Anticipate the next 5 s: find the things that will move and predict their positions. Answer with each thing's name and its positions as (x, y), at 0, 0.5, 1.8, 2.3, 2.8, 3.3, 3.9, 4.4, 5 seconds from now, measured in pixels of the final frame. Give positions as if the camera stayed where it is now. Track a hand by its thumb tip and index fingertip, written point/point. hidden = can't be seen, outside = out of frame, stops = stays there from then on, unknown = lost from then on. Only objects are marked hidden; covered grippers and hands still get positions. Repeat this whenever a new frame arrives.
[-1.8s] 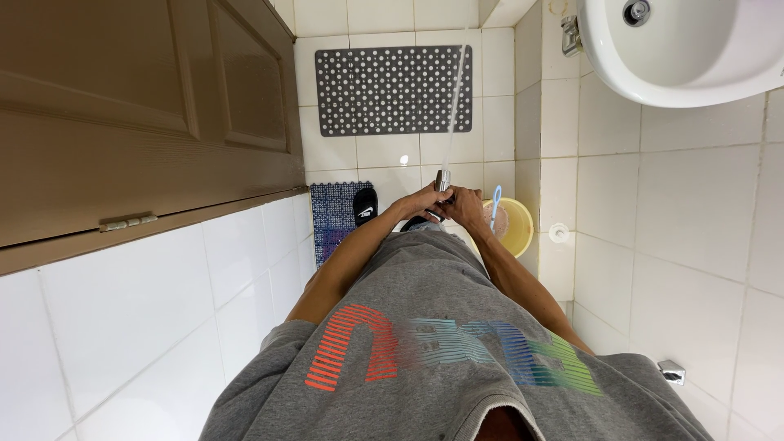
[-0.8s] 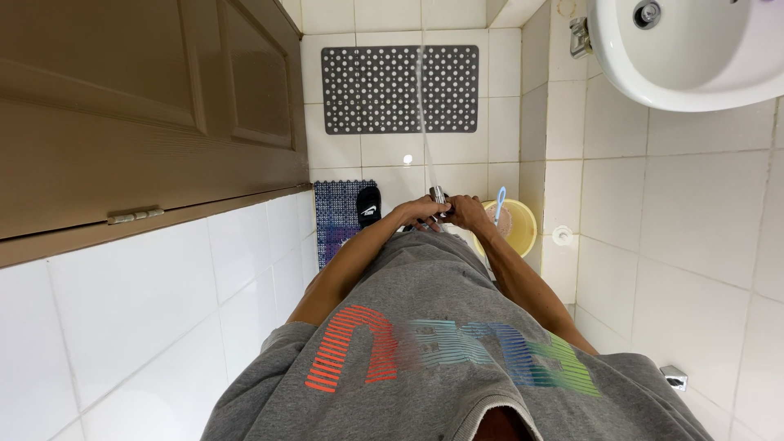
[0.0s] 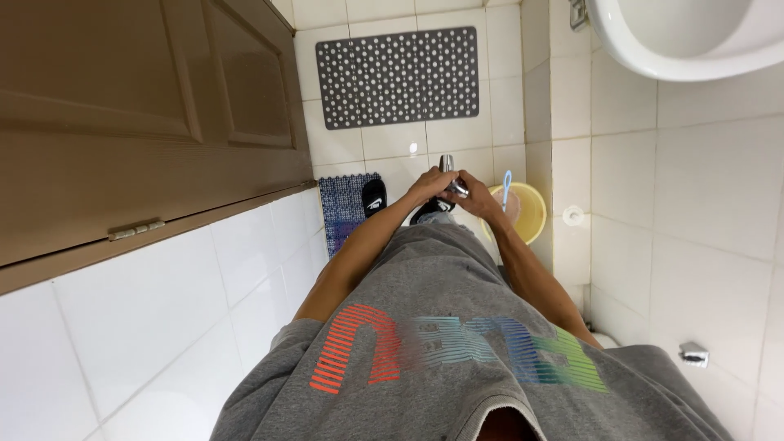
chrome handheld bidet sprayer: (451, 175) (437, 192) (455, 329) (466, 352) (462, 315) (443, 306) (428, 312) (436, 305) (443, 294)
left hand: (456, 175)/(448, 187) (445, 195)/(434, 196) (456, 331)/(452, 322) (470, 360)/(464, 349) (460, 320)/(451, 312) (444, 308)/(436, 304) (437, 308)/(424, 302) (440, 298)/(432, 300) (455, 289)/(435, 286)
right hand: (441, 199)/(451, 182) (430, 205)/(444, 193) (436, 342)/(450, 332) (455, 349)/(456, 350) (449, 314)/(452, 314) (433, 302)/(431, 302) (423, 310)/(417, 306) (429, 308)/(422, 308) (443, 288)/(432, 287)

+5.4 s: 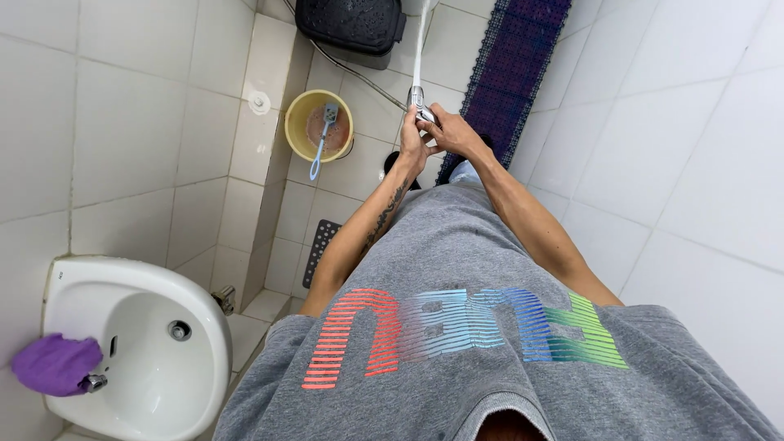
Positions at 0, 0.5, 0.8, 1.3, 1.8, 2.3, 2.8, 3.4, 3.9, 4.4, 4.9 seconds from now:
chrome handheld bidet sprayer: (420, 107) (408, 110) (407, 109) (373, 104) (345, 104) (333, 111) (371, 111) (391, 103) (393, 63) (456, 104) (465, 84)
left hand: (412, 109)/(428, 112) (404, 113)/(415, 111) (398, 109)/(409, 111) (367, 110)/(379, 108) (341, 114)/(355, 112) (323, 120)/(348, 117) (357, 114)/(381, 121) (386, 120)/(397, 114) (398, 83)/(408, 72) (471, 109)/(462, 109) (475, 89)/(463, 89)
right hand: (420, 121)/(428, 120) (411, 123)/(420, 122) (405, 123)/(417, 125) (377, 121)/(376, 110) (358, 120)/(360, 114) (344, 120)/(352, 116) (376, 117)/(383, 113) (396, 112)/(406, 108) (402, 72)/(403, 68) (467, 107)/(462, 106) (469, 90)/(469, 89)

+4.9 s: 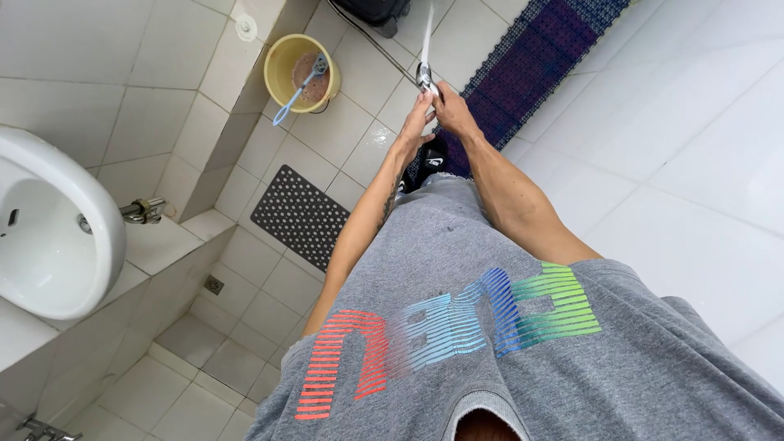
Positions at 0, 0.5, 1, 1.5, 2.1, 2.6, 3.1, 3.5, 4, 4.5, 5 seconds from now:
chrome handheld bidet sprayer: (426, 83) (369, 104) (350, 91) (313, 78) (347, 42) outside outside outside outside outside outside
left hand: (428, 93)/(427, 88) (383, 105)/(386, 110) (357, 102)/(358, 88) (337, 102)/(325, 81) (359, 80)/(346, 46) (461, 10)/outside outside outside outside outside outside
right hand: (427, 92)/(431, 90) (377, 108)/(378, 104) (355, 98)/(358, 90) (314, 96)/(324, 82) (342, 64)/(348, 53) outside outside outside outside outside outside

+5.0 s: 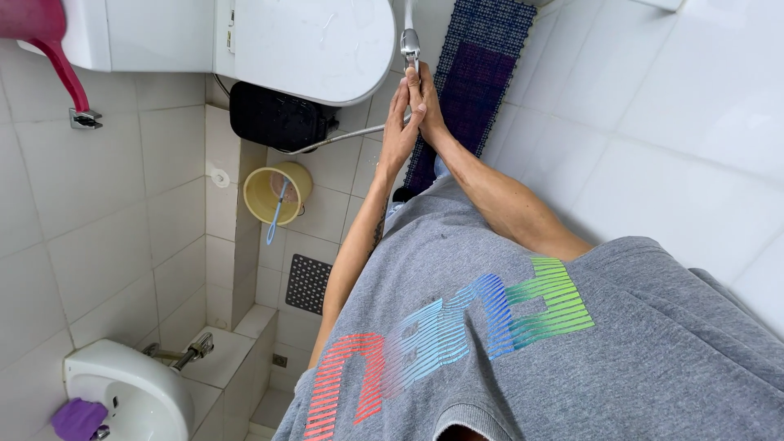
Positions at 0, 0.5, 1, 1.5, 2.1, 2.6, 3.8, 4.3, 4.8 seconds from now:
chrome handheld bidet sprayer: (412, 54) (433, 120) (420, 170) (422, 161) (427, 154) (401, 162) (388, 151) (395, 110) (389, 99)
left hand: (424, 103)/(407, 79) (430, 166)/(420, 138) (422, 219)/(412, 188) (428, 202)/(418, 177) (432, 199)/(421, 170) (418, 202)/(404, 177) (407, 189)/(393, 170) (402, 169)/(384, 158) (416, 164)/(401, 156)
right hand: (412, 67)/(406, 71) (428, 130)/(423, 128) (421, 174)/(413, 174) (434, 162)/(420, 166) (430, 164)/(424, 162) (416, 160)/(410, 172) (406, 137)/(401, 153) (396, 93)/(398, 116) (387, 78)/(390, 108)

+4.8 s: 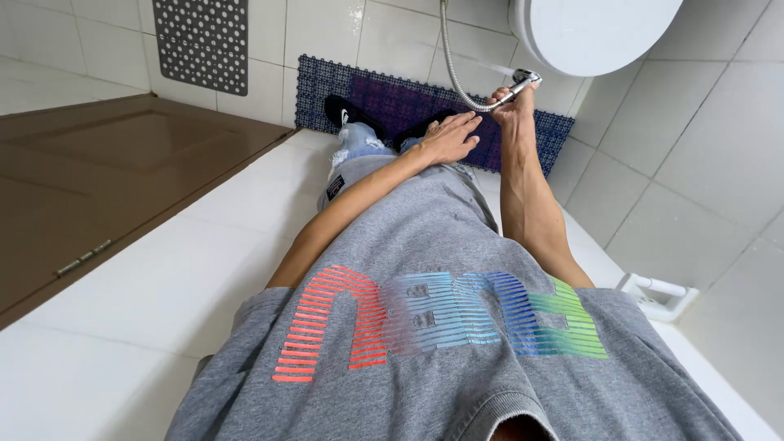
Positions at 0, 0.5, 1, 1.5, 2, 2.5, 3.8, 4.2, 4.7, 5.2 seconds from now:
chrome handheld bidet sprayer: (519, 85) (503, 79) (481, 76) (480, 65) outside (344, 49) (457, 2) (405, 21) (413, 20) (421, 23)
left hand: (478, 139)/(479, 115) (467, 146)/(470, 129) (469, 148)/(471, 132) (453, 137)/(457, 121) (396, 114)/(403, 100) (367, 123)/(365, 109) (445, 157)/(441, 150) (438, 161)/(433, 154) (435, 160)/(429, 152) (433, 160)/(427, 148)
right hand: (541, 81)/(511, 87) (516, 72)/(501, 78) (483, 83)/(481, 79) (482, 67)/(477, 66) (464, 1)/(454, 13) (346, 57)/(356, 42) (466, 2)/outside (414, 19)/(400, 8) (426, 21)/(411, 12) (435, 26)/(418, 15)

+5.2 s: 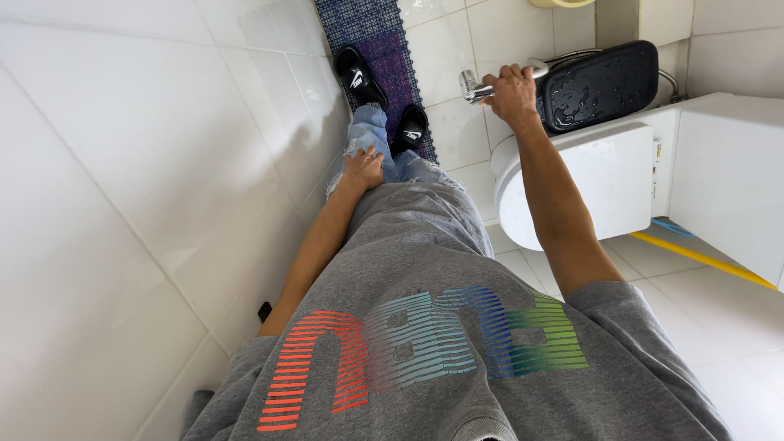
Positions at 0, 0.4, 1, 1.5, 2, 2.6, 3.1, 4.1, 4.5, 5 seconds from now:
chrome handheld bidet sprayer: (478, 91) (470, 92) (485, 82) (479, 93) (491, 82) (488, 80) (455, 80) (446, 55) (427, 48) (433, 6)
left hand: (376, 170)/(380, 157) (378, 171)/(381, 157) (379, 167)/(381, 157) (378, 166)/(381, 154) (376, 168)/(382, 156) (379, 167)/(383, 155) (410, 127)/(404, 114) (461, 63)/(442, 77) (462, 39)/(452, 56) (440, 13)/(441, 32)
right hand: (482, 105)/(482, 84) (477, 107)/(474, 84) (488, 98)/(490, 73) (488, 107)/(485, 84) (493, 100)/(497, 75) (491, 97)/(495, 72) (458, 98)/(461, 72) (460, 75)/(455, 50) (453, 68)/(440, 36) (440, 20)/outside

